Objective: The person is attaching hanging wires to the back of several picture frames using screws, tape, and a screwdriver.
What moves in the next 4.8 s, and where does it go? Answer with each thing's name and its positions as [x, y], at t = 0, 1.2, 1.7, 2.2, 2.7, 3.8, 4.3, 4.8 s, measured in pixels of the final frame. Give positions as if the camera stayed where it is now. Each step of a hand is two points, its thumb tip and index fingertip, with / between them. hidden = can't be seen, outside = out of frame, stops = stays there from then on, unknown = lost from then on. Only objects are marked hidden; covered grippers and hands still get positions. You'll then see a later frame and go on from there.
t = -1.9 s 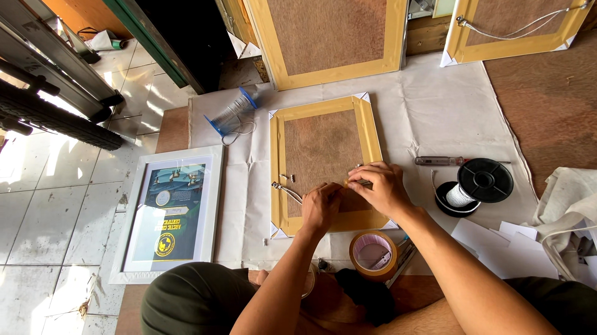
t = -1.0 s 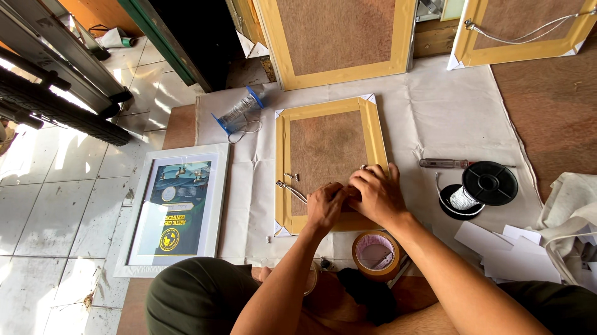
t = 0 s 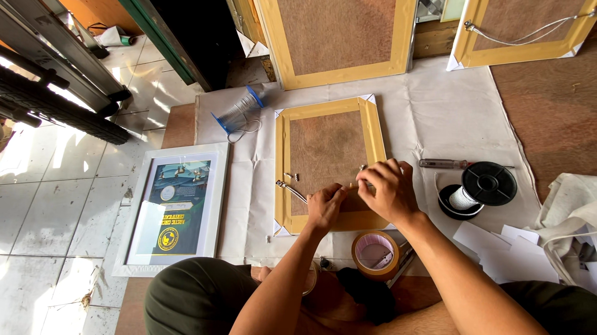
white picture frame with corner protectors and hanging cord: [329, 163] [330, 163] [331, 163] [330, 162] [325, 152] [505, 95] [546, 50] outside
left hand: [345, 187]/[346, 199] [352, 190]/[349, 191] [347, 190]/[347, 191] [344, 221]/[339, 206] [325, 215]/[338, 198] [383, 203]/[387, 157] [431, 201]/[442, 153] [310, 166]/[306, 129]
right hand: [360, 181]/[360, 178] [358, 188]/[359, 186] [353, 189]/[350, 186] [354, 195]/[360, 195] [354, 225]/[352, 187] outside outside [406, 54]/[409, 58]

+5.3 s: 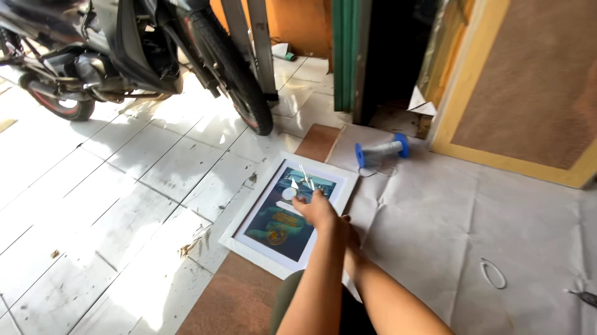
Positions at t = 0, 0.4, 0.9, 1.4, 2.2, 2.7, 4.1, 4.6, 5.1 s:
white picture frame with yellow-lettered certificate: [291, 214] [274, 214] [270, 218] [457, 115] [516, 266] [510, 273] [517, 286] stops
left hand: [331, 191]/[305, 195] [326, 183]/[305, 180] [324, 170]/[307, 162] [424, 242]/[419, 192] [440, 263]/[438, 270] [427, 268]/[398, 265] outside outside outside
right hand: [333, 223]/[339, 225] [316, 212]/[318, 210] [342, 173]/[344, 163] [466, 170]/[489, 151] [578, 325]/[586, 306] outside/[581, 318] outside outside outside

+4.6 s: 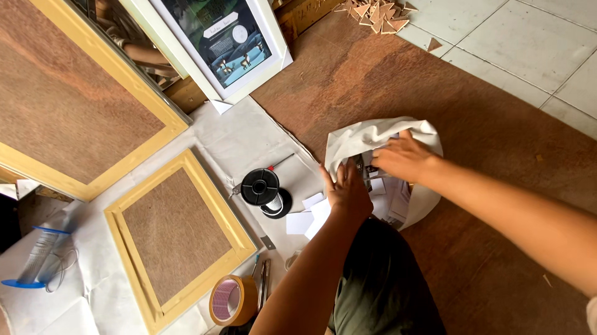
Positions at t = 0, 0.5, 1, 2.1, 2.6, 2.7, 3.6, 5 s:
white cloth tote bag: [384, 167] [404, 167] [403, 173] [415, 176] [405, 177] [407, 175] [416, 178] [418, 184]
bunch of metal frame hangers: [366, 166] [366, 166] [366, 166] [396, 183] [392, 185] stops
left hand: [362, 198]/[355, 175] [367, 198]/[363, 186] [363, 195]/[362, 180] [378, 202]/[383, 200] [377, 208]/[383, 196] [371, 205]/[377, 194] [385, 207]/[392, 193] [387, 209]/[390, 200]
right hand: [387, 162]/[381, 167] [400, 155]/[402, 164] [411, 176]/[401, 177] [443, 176]/[434, 178] [391, 185]/[386, 188] [407, 193]/[408, 199] [432, 172]/[433, 177] [418, 186]/[426, 186]

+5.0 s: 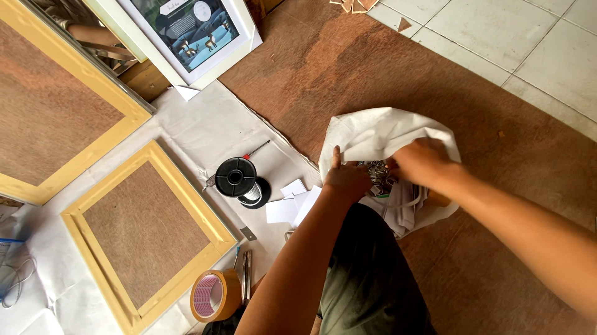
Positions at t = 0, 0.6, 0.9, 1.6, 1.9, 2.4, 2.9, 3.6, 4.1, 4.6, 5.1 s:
white cloth tote bag: [390, 165] [387, 164] [386, 164] [402, 157] [408, 158] [390, 160] [382, 162] [393, 164] stops
bunch of metal frame hangers: [377, 174] [371, 171] [372, 172] [385, 161] [388, 161] [372, 158] [357, 165] [352, 172] [348, 170] [359, 175] [362, 172]
left hand: [362, 190]/[365, 182] [351, 181]/[350, 177] [345, 181]/[348, 180] [369, 187]/[377, 178] [366, 188]/[389, 169] [348, 179]/[345, 171] [339, 183]/[340, 172] [341, 181]/[344, 175] [335, 183]/[336, 177] [337, 182]/[340, 175] [338, 183]/[340, 180]
right hand: [391, 167]/[398, 166] [376, 154]/[383, 158] [392, 153]/[399, 162] [391, 144]/[401, 151] [415, 162]/[417, 172] [390, 149]/[395, 146] [375, 164]/[378, 166] [354, 166]/[359, 162] [363, 179]/[366, 179] [376, 193]/[372, 190] [383, 169]/[381, 172]

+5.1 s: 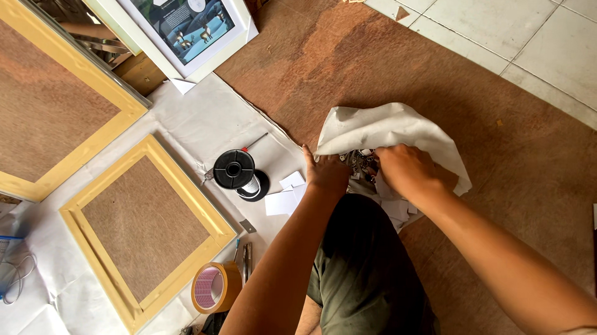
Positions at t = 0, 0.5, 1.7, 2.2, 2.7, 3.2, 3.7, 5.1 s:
white cloth tote bag: [392, 156] [396, 159] [404, 141] [419, 140] [427, 161] [405, 161] [391, 163] [391, 166]
bunch of metal frame hangers: [362, 165] [365, 168] hidden hidden hidden hidden hidden [412, 155]
brown packing tape roll: [463, 172] [463, 172] [463, 172] [463, 172] [465, 184] [467, 191] [468, 171] [468, 171]
left hand: [339, 176]/[340, 172] [350, 176]/[354, 176] [373, 173]/[378, 160] [371, 183]/[375, 178] [423, 210]/[401, 194] [421, 166]/[414, 152] [393, 163]/[390, 155] [398, 172]/[400, 161]
right hand: [384, 161]/[381, 164] [406, 192]/[401, 183] [445, 166]/[432, 155] [515, 119]/[511, 136] [437, 149]/[448, 156] [433, 200]/[426, 173] [399, 124]/[399, 124] [421, 145]/[422, 141]

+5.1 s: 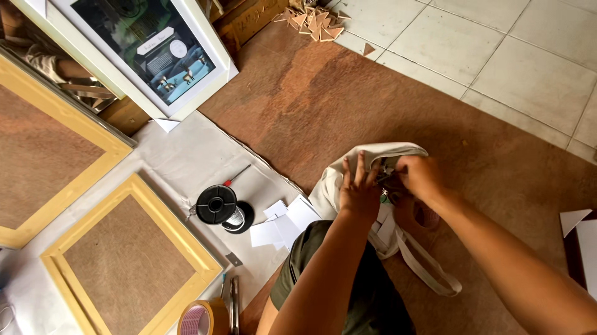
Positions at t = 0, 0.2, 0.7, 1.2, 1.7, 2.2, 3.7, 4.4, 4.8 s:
bunch of metal frame hangers: [388, 179] [389, 179] [377, 175] [377, 180] [381, 179] [379, 178] [377, 180] [373, 178] [373, 185]
left hand: [374, 197]/[376, 186] [374, 199]/[378, 185] [364, 198]/[371, 180] [361, 191]/[358, 158] [364, 187]/[371, 165] [366, 189]/[373, 183] [364, 187]/[370, 181] [356, 188]/[360, 178] [355, 188]/[359, 177]
right hand: [396, 169]/[396, 165] [406, 176]/[404, 176] [390, 167]/[389, 174] [380, 165]/[386, 181] [395, 181]/[395, 184] [373, 162]/[372, 152] [379, 165]/[376, 161] [381, 156]/[376, 160] [364, 164]/[359, 162]

